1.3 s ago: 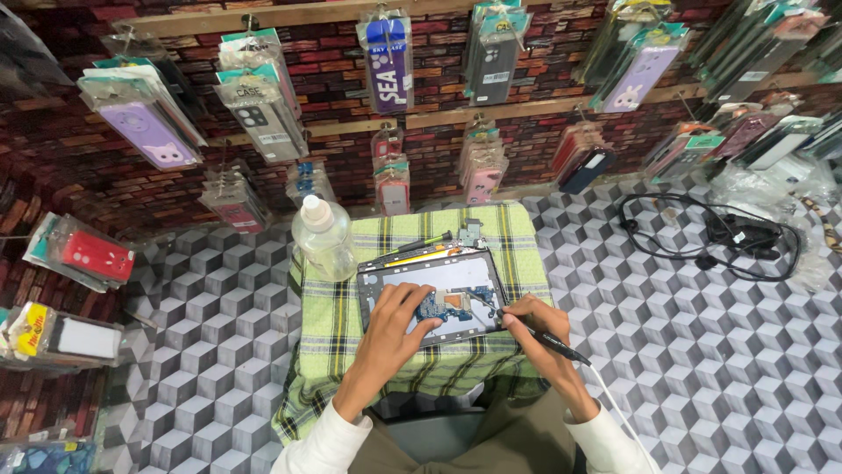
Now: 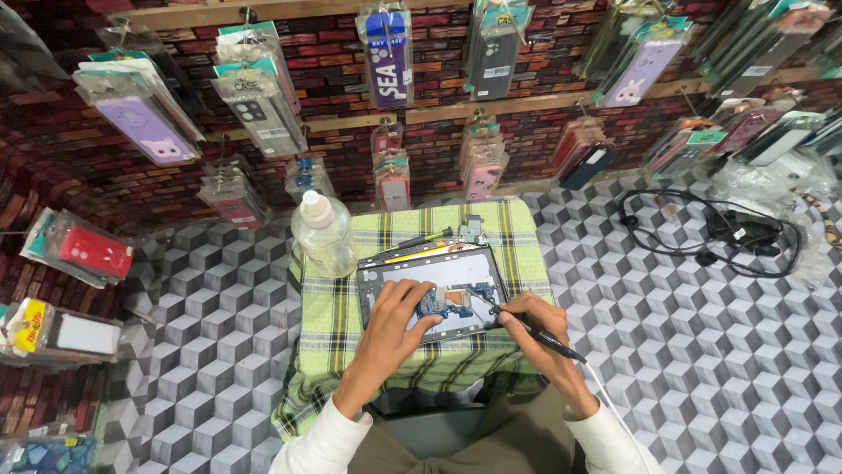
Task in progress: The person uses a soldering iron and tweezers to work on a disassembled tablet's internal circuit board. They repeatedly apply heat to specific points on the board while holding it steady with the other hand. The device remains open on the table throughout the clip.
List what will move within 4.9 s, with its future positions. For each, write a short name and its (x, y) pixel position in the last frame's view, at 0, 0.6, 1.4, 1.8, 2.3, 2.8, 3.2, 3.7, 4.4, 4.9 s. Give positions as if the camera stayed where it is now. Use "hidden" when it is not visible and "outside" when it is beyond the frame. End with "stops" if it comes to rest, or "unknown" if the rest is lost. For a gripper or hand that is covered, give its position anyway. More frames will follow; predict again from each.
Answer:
black soldering iron with white cord: (529, 328) (527, 329) (526, 331) (521, 335) (525, 336) (525, 335) (527, 335) (540, 333) stops

